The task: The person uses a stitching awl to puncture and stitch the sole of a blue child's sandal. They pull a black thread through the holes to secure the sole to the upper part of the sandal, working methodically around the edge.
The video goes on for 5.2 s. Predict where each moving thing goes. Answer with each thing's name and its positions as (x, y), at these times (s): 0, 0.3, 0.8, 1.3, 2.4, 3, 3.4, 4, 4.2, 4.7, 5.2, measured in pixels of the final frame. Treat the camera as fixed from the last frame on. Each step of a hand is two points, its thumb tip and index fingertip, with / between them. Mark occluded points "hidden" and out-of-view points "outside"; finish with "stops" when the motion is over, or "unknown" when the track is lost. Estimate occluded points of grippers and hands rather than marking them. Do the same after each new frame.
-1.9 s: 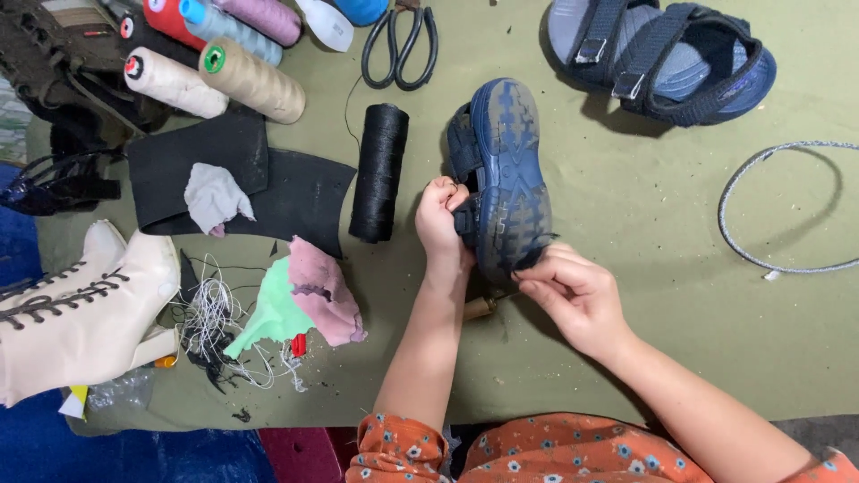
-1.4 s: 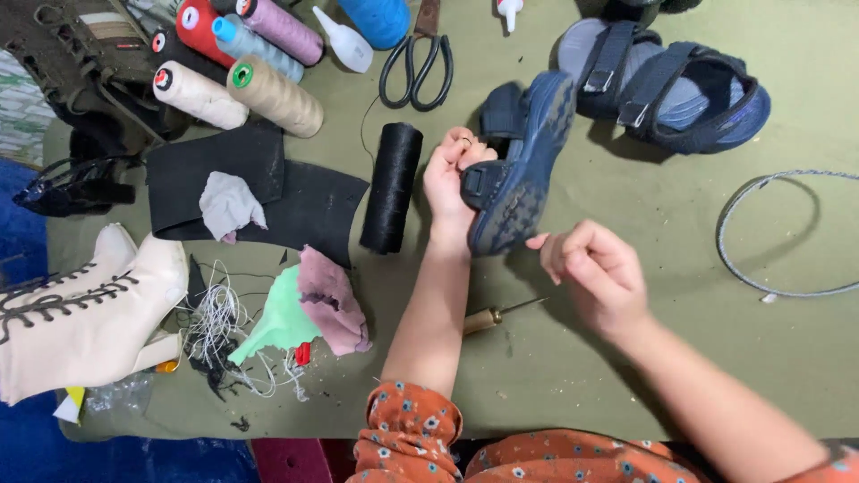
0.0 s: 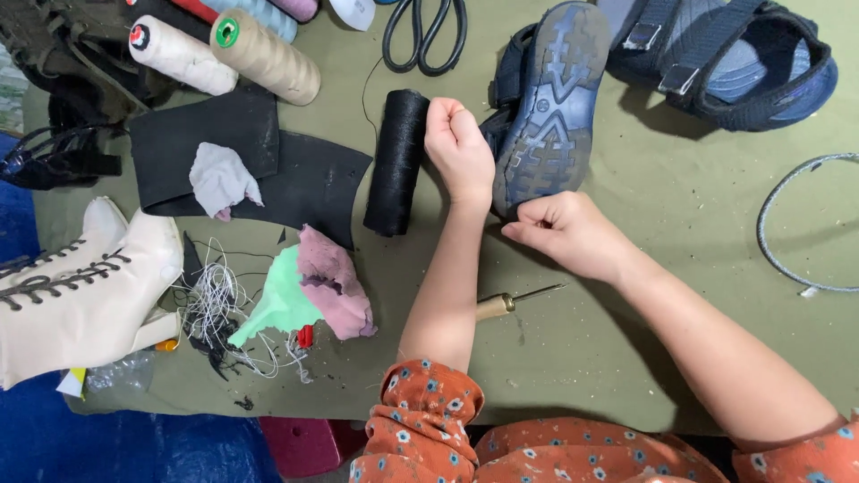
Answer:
blue child's sandal: (546, 110) (541, 113) (541, 113) (519, 113) (575, 146) stops
wooden-handled stitching awl: (502, 305) (502, 305) (502, 305) (421, 320) (527, 269) (519, 267) (518, 264) (518, 259) (495, 238) (513, 262) (516, 262)
black stitching thread: (502, 221) (516, 232) (481, 190) stops
left hand: (458, 118)/(464, 124) (461, 123)/(463, 131) (484, 282)/(470, 246) (428, 336)/(418, 314) (569, 345)/(526, 339) (539, 332)/(513, 335) (533, 327)/(511, 331) (535, 331)/(510, 325) (503, 306)/(483, 308) (534, 330)/(506, 331) (539, 331)/(509, 331)
right hand: (512, 228)/(538, 246) (528, 249)/(538, 265) (575, 164)/(597, 118) (482, 193)/(554, 72) (533, 251)/(579, 157) (530, 246)/(573, 157) stops

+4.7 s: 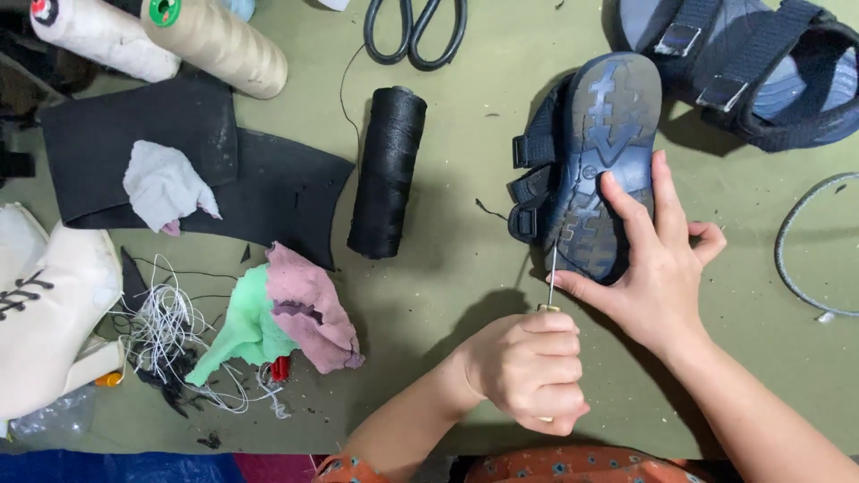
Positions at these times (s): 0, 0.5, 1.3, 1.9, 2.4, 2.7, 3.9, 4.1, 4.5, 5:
left hand: (580, 395)/(543, 393) (583, 394)/(545, 390) (577, 385)/(539, 381) (588, 397)/(552, 398) (584, 398)/(547, 397) (577, 390)/(547, 391) (581, 394)/(552, 397) (581, 395)/(551, 398) (581, 392)/(551, 394) (569, 376)/(533, 375)

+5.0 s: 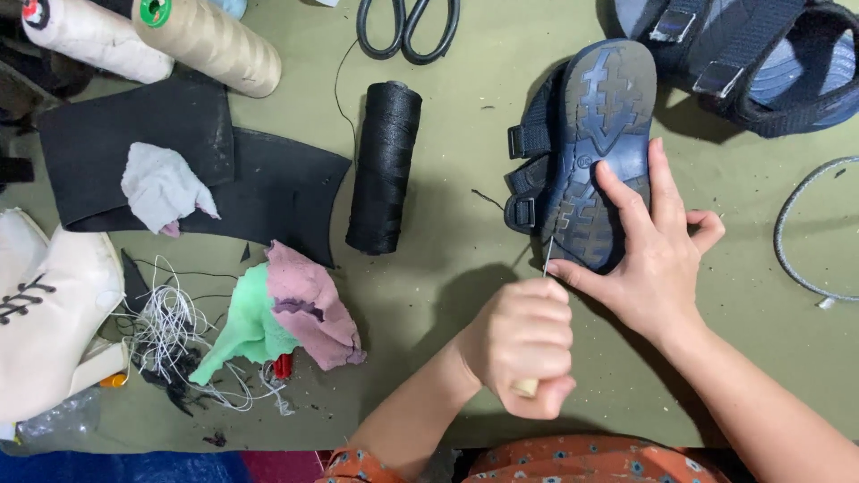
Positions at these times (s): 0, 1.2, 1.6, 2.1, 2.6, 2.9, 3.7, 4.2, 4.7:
wooden-handled stitching awl: (542, 287) (556, 302) (550, 298) (554, 299) (556, 288) (549, 281) (551, 293) (554, 291) (556, 287)
left hand: (566, 367)/(531, 367) (585, 379)/(552, 382) (576, 379)/(546, 380) (580, 395)/(545, 387) (588, 371)/(558, 369) (570, 361)/(537, 366) (586, 378)/(555, 376) (590, 376)/(556, 374) (580, 363)/(553, 368)

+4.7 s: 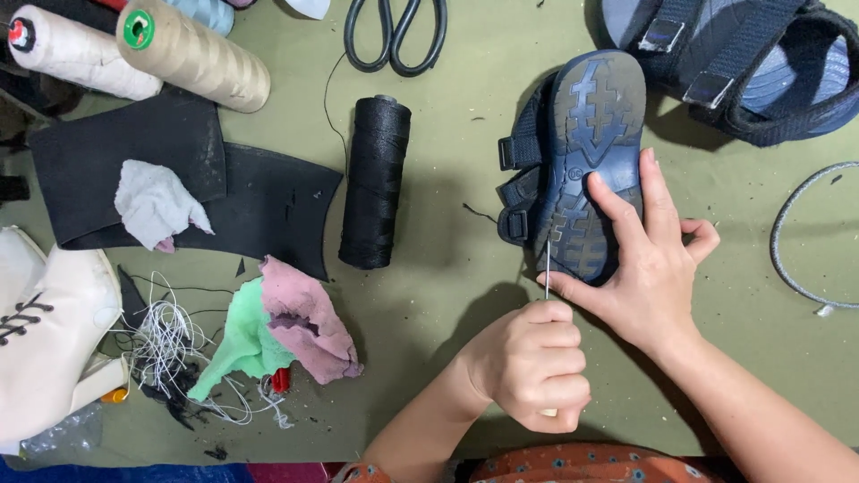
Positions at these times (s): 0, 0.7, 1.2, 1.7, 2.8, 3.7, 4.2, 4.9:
blue child's sandal: (581, 168) (583, 168) (583, 170) (582, 168) (580, 168) (587, 179) (602, 181) (680, 179)
wooden-handled stitching awl: (548, 305) (566, 292) (543, 309) (544, 300) (543, 310) (480, 291) (537, 330) (537, 330)
black stitching thread: (478, 213) (478, 213) (478, 213) (478, 213) (478, 213) (478, 213) (478, 213) (774, 280)
left hand: (573, 382)/(547, 388) (620, 393)/(598, 386) (588, 408)/(547, 407) (587, 395)/(548, 392) (577, 401)/(544, 402) (566, 398)/(518, 372) (514, 249)/(516, 208) (651, 275)/(637, 251)
right hand: (544, 278)/(594, 182) (541, 282)/(595, 182) (545, 282)/(594, 183) (548, 280)/(595, 182) (545, 282)/(594, 181) (569, 273)/(581, 264) (629, 281)/(635, 293) outside

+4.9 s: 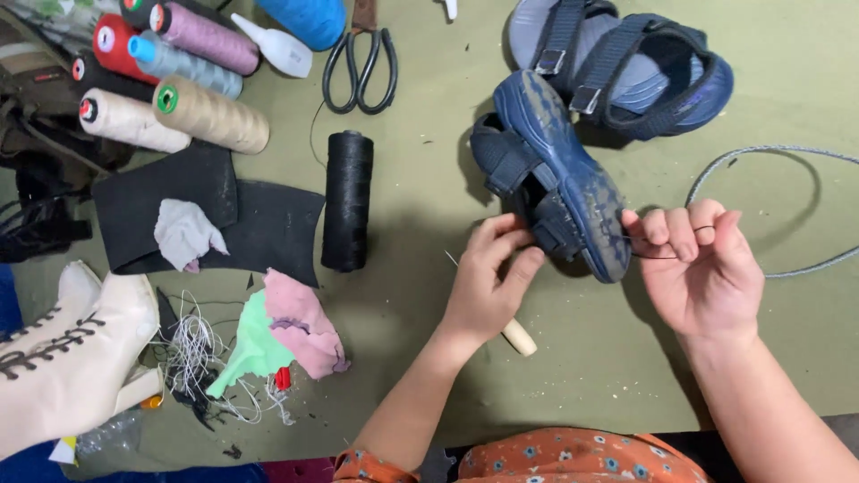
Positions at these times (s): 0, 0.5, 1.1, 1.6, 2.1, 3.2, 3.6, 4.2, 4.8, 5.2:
blue child's sandal: (553, 177) (560, 178) (522, 215) (517, 213) (526, 187) (521, 191) (522, 188) (516, 194) (506, 190) (547, 223)
black stitching thread: (658, 256) (652, 282) (588, 332) hidden hidden (468, 232) (470, 231) (499, 292) (507, 329) (597, 308)
left hand: (539, 255)/(539, 240) (526, 254)/(526, 275) (468, 224)/(466, 249) (471, 202)/(466, 228) (456, 180)/(452, 207) (434, 187)/(437, 212) (440, 185)/(439, 208) (433, 218)/(443, 212) (476, 282)/(442, 229) (542, 333)/(547, 326)
right hand: (727, 215)/(702, 249) (743, 226)/(720, 264) (655, 293)/(649, 321) (544, 321)/(562, 267) (500, 296)/(507, 210) (496, 287)/(551, 319) (488, 292)/(538, 325) (483, 309)/(503, 322) (514, 362)/(517, 378) (626, 346)/(607, 347)

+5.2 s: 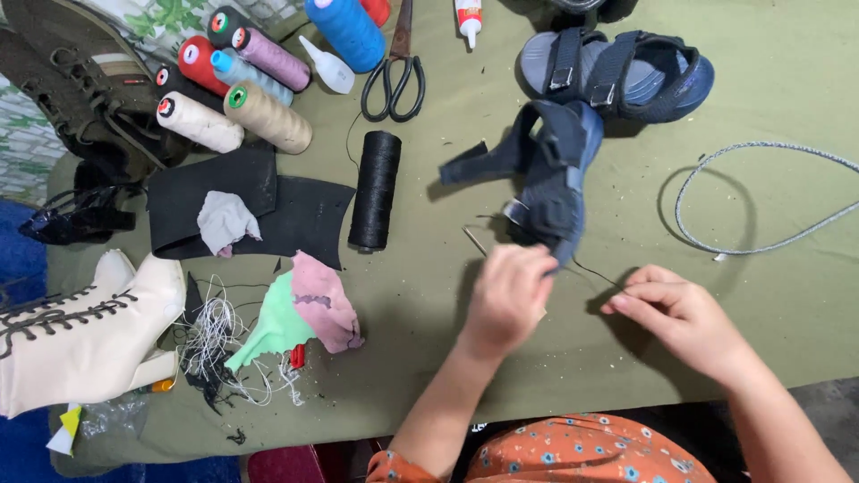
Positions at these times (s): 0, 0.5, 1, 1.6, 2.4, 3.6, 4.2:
blue child's sandal: (550, 181) (582, 202) (578, 199) stops
wooden-handled stitching awl: (481, 247) (481, 247) (481, 247) (481, 247) (481, 247) (597, 225) (553, 243)
black stitching thread: (595, 272) (626, 282) stops
left hand: (546, 267)/(550, 260) (546, 297)/(538, 283) (563, 267)/(578, 230) (582, 273)/(590, 282) (579, 271)/(593, 277) (541, 230)/(548, 273) (586, 223)/(571, 261)
right hand: (620, 301)/(604, 307) (701, 308)/(698, 274) (619, 242)/(616, 229) (623, 236)/(611, 220) stops

